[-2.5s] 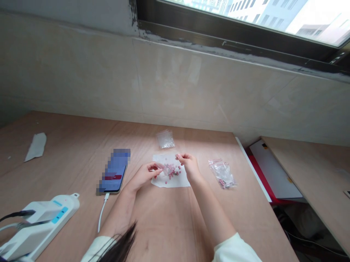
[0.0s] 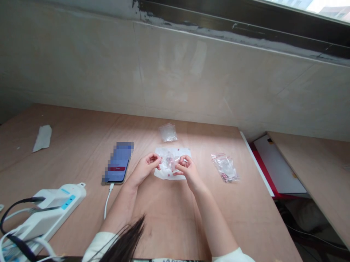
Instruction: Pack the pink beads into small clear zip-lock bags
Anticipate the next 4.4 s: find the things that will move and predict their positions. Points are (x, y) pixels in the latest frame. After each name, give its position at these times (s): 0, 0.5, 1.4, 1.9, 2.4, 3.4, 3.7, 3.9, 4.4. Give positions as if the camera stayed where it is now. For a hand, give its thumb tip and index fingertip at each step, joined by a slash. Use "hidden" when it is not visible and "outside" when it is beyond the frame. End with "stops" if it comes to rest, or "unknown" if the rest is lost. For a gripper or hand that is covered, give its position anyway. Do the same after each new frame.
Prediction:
small clear zip-lock bag: (168, 163) (166, 161) (167, 164) (166, 166) (160, 160) (164, 159) (173, 163) (170, 165) (170, 172)
left hand: (162, 159)/(161, 160) (161, 158)/(161, 165) (165, 162)/(163, 169) (165, 163)/(162, 169) (156, 160)/(157, 165) (161, 162)/(163, 164) (165, 170)/(166, 168) (162, 157)/(165, 158) (167, 160)/(165, 163)
right hand: (176, 164)/(181, 162) (174, 168)/(168, 160) (167, 163)/(166, 168) (168, 163)/(166, 164) (181, 159)/(178, 157) (183, 155)/(181, 154) (179, 157)/(178, 159) (176, 159)/(175, 161) (176, 161)/(176, 164)

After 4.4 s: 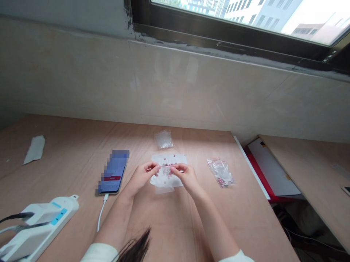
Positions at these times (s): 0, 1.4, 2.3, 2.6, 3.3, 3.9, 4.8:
small clear zip-lock bag: (165, 179) (166, 174) (158, 144) stops
small clear zip-lock bag: hidden hidden (216, 164) (173, 168) (166, 179) (167, 182) (163, 180)
left hand: (162, 167)/(161, 171) (160, 162)/(160, 168) (147, 169)/(148, 169) (169, 167)/(167, 175) (167, 174)/(163, 181) (169, 176)/(165, 184) (154, 173)/(158, 178)
right hand: (172, 168)/(172, 171) (167, 168)/(168, 171) (217, 168)/(213, 168) (181, 173)/(175, 175) (168, 170)/(170, 179) (168, 172)/(171, 179) (167, 172)/(164, 174)

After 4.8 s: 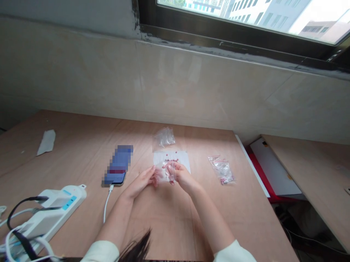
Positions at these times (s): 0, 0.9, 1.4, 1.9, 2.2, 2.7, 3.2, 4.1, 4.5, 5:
small clear zip-lock bag: (165, 173) (161, 171) (163, 169) stops
left hand: (157, 166)/(160, 172) (153, 168)/(152, 173) (157, 163)/(153, 170) (160, 163)/(154, 175) (160, 164)/(153, 174) (155, 162)/(151, 172) (157, 168)/(156, 175) (158, 166)/(154, 173) (157, 166)/(156, 171) (158, 165)/(157, 173)
right hand: (169, 166)/(166, 168) (171, 169)/(173, 171) stops

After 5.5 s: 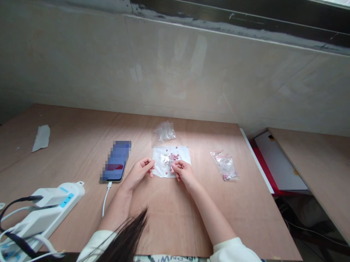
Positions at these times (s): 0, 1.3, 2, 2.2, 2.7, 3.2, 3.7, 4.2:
left hand: (156, 162)/(154, 168) (158, 164)/(154, 168) (170, 173)/(169, 178) (162, 165)/(164, 166) (161, 160)/(158, 166) (161, 164)/(160, 167) (162, 165)/(160, 169) (160, 160)/(158, 167)
right hand: (172, 165)/(174, 167) (167, 168)/(163, 156) (166, 171)/(164, 171) (170, 170)/(162, 166) (165, 163)/(161, 161) (163, 165)/(159, 162) (161, 167)/(162, 165) (160, 163)/(161, 167)

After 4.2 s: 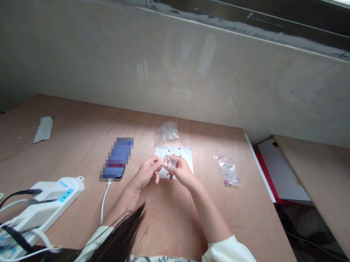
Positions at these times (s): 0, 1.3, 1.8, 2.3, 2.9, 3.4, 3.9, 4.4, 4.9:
small clear zip-lock bag: (170, 163) (163, 164) (159, 160) (165, 163) (169, 172) (167, 179) (169, 177) (161, 132) (159, 127)
left hand: (163, 161)/(160, 168) (156, 160)/(150, 166) (151, 161)/(147, 166) (158, 163)/(155, 168) (166, 159)/(165, 164) (164, 164)/(163, 168) (168, 162)/(166, 169) (154, 143)/(157, 136) (155, 139)/(160, 129)
right hand: (164, 164)/(164, 168) (173, 161)/(172, 167) (184, 159)/(181, 159) (176, 161)/(177, 163) (177, 160)/(177, 158) (174, 165)/(175, 167) (172, 163)/(175, 165) (170, 133)/(171, 131) (226, 167)/(225, 168)

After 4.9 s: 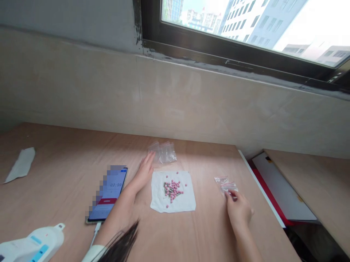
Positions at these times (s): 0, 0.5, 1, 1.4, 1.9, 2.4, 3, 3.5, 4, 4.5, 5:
small clear zip-lock bag: (227, 187) (187, 188) (173, 204) (168, 208) (166, 207) (158, 203) (157, 205) (158, 202) (162, 197) (173, 193) (176, 194)
left hand: (152, 166)/(157, 154) (177, 189)/(177, 198) (175, 208)/(168, 214) (170, 207)/(165, 217) (165, 205)/(162, 215) (149, 205)/(145, 203) (149, 203)/(147, 203) (152, 196)/(147, 199) (157, 188)/(152, 190) (160, 191)/(160, 188) (174, 181)/(172, 185)
right hand: (228, 191)/(227, 191) (198, 196)/(190, 195) (175, 204)/(175, 214) (170, 203)/(174, 214) (166, 201)/(166, 203) (166, 197)/(171, 197) (170, 202)/(171, 203) (170, 200)/(172, 201) (173, 199)/(174, 196) (186, 187)/(185, 187) (186, 181)/(188, 184)

